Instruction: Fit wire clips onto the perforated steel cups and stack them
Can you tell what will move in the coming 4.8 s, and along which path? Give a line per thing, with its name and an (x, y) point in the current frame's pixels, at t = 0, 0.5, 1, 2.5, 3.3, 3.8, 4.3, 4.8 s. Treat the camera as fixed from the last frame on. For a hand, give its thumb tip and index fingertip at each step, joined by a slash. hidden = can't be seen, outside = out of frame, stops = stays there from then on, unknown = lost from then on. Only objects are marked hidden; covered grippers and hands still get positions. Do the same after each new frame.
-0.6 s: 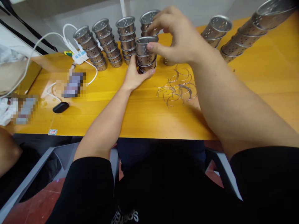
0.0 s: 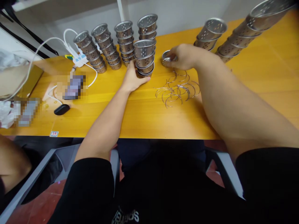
stack of perforated steel cups: (145, 62) (145, 62) (148, 62) (182, 39) stops
perforated steel cup: (145, 48) (145, 48) (149, 46) (190, 18) stops
perforated steel cup: (168, 58) (175, 74) (181, 76) (180, 63) (158, 70) (159, 72) stops
curved wire clip: hidden hidden hidden hidden hidden (178, 85) (180, 76) (195, 71)
left hand: (146, 80)/(139, 60) (149, 79)/(141, 61) (157, 68)/(145, 55) (179, 66)/(172, 56) (162, 80)/(156, 62) (164, 82)/(157, 64) (163, 83)/(157, 64) (167, 85)/(160, 66)
right hand: (164, 66)/(168, 65) (181, 78)/(181, 77) (186, 80)/(186, 79) (180, 76)/(175, 75) (184, 84)/(183, 85) (178, 83)/(179, 85) (188, 75)/(180, 77) (185, 74)/(195, 66)

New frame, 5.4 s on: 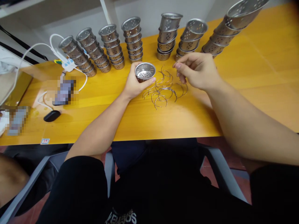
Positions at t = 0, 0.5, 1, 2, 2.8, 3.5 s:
curved wire clip: (176, 68) (159, 66) (155, 71) (150, 76) (148, 78) (147, 75)
left hand: (153, 82)/(145, 64) (154, 83)/(146, 65) (157, 88)/(149, 66) (157, 81)/(153, 70) (157, 85)/(152, 69) (156, 82)/(148, 66)
right hand: (166, 69)/(175, 69) (151, 71)/(155, 69) (148, 73)/(153, 74) (146, 71)/(154, 72) (145, 84)/(157, 75) (149, 77)/(154, 73)

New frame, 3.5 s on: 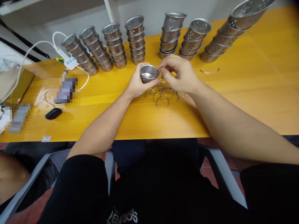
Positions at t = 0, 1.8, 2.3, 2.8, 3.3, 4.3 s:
perforated steel cup: (149, 73) hidden (204, 18) (199, 19) stops
perforated steel cup: (135, 24) (135, 24) (135, 24) (135, 24) (133, 26) (138, 34)
left hand: (158, 82)/(151, 65) (150, 79)/(147, 58) (151, 78)/(148, 58) (149, 77)/(146, 60) (143, 76)/(141, 62) (146, 67)/(134, 56)

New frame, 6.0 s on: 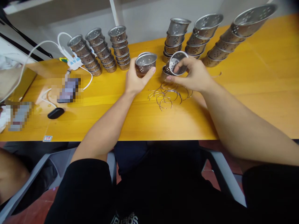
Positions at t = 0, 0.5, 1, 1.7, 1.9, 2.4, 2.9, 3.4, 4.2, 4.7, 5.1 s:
perforated steel cup: (146, 63) (146, 67) (147, 70) (154, 71) (153, 71) (152, 66) (151, 72) (152, 71) (151, 70) (152, 71) (153, 74)
perforated steel cup: (178, 63) (178, 63) (169, 62) (166, 62) (167, 63) (141, 60) (136, 62) stops
perforated steel cup: (167, 73) (167, 73) (167, 73) (167, 72) (167, 72) (148, 71) (135, 69) stops
curved wire clip: hidden hidden hidden hidden hidden hidden hidden (168, 91) (169, 71) (173, 67) (169, 67)
left hand: (153, 70)/(143, 62) (152, 73)/(144, 59) (150, 78)/(144, 65) (158, 80)/(152, 65) (158, 78)/(151, 64) (158, 74)/(150, 59) (151, 80)/(147, 65) (154, 80)/(149, 65) (156, 79)/(148, 63) (155, 79)/(149, 63) (154, 80)/(153, 66)
right hand: (165, 79)/(173, 74) (162, 77)/(170, 72) (157, 75)/(164, 70) (161, 66)/(164, 67) (162, 67)/(170, 62) (156, 83)/(157, 71) (171, 89)/(170, 79) (172, 90)/(172, 91) (170, 76)/(175, 73) (164, 70)/(167, 65) (162, 71)/(164, 68)

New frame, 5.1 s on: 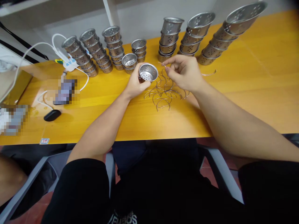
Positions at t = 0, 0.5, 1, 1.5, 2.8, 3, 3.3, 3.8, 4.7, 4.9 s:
perforated steel cup: (148, 73) (152, 76) (153, 77) (150, 76) (149, 74) (150, 73) (149, 68) (156, 64) stops
perforated steel cup: (129, 61) (129, 61) (129, 61) (129, 61) (129, 61) (129, 61) (129, 61) (130, 61) (139, 57) (144, 60)
curved wire clip: (163, 67) (158, 73) (157, 74) (151, 78) (150, 76) (150, 76) (151, 70) hidden hidden hidden
left hand: (150, 80)/(148, 66) (154, 84)/(153, 69) (160, 88)/(153, 68) (156, 83)/(154, 73) (156, 82)/(151, 65) (155, 82)/(151, 65) (155, 76)/(146, 61) (136, 65)/(128, 66) (143, 65)/(139, 64) (146, 68)/(142, 69)
right hand: (156, 70)/(159, 68) (155, 72)/(153, 71) (151, 71)/(153, 68) (153, 74)/(157, 74) (154, 82)/(146, 77) (152, 83)/(145, 76) (149, 76)/(150, 68) (153, 66)/(155, 68) (153, 73)/(153, 68) (157, 71)/(156, 67)

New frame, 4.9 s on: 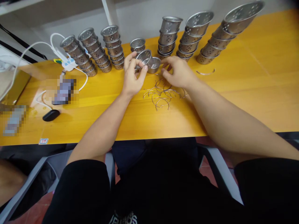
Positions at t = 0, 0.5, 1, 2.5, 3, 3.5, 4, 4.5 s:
perforated steel cup: (143, 60) (146, 67) (145, 68) (153, 76) (155, 78) (152, 76) (152, 75) (150, 74)
curved wire clip: hidden (161, 87) (161, 83) (158, 71) (157, 73) (152, 79) (151, 79) (150, 76)
left hand: (146, 67)/(141, 68) (152, 73)/(139, 53) (148, 76)/(139, 57) (160, 86)/(153, 66) (162, 89)/(155, 70) (160, 86)/(155, 69) (159, 84)/(154, 68) (157, 83)/(150, 66)
right hand: (156, 71)/(156, 66) (165, 89)/(164, 88) (160, 86)/(161, 86) (151, 69)/(158, 71) (150, 68)/(156, 71) (152, 79)/(159, 76) (148, 83)/(159, 77) (152, 71)/(155, 71)

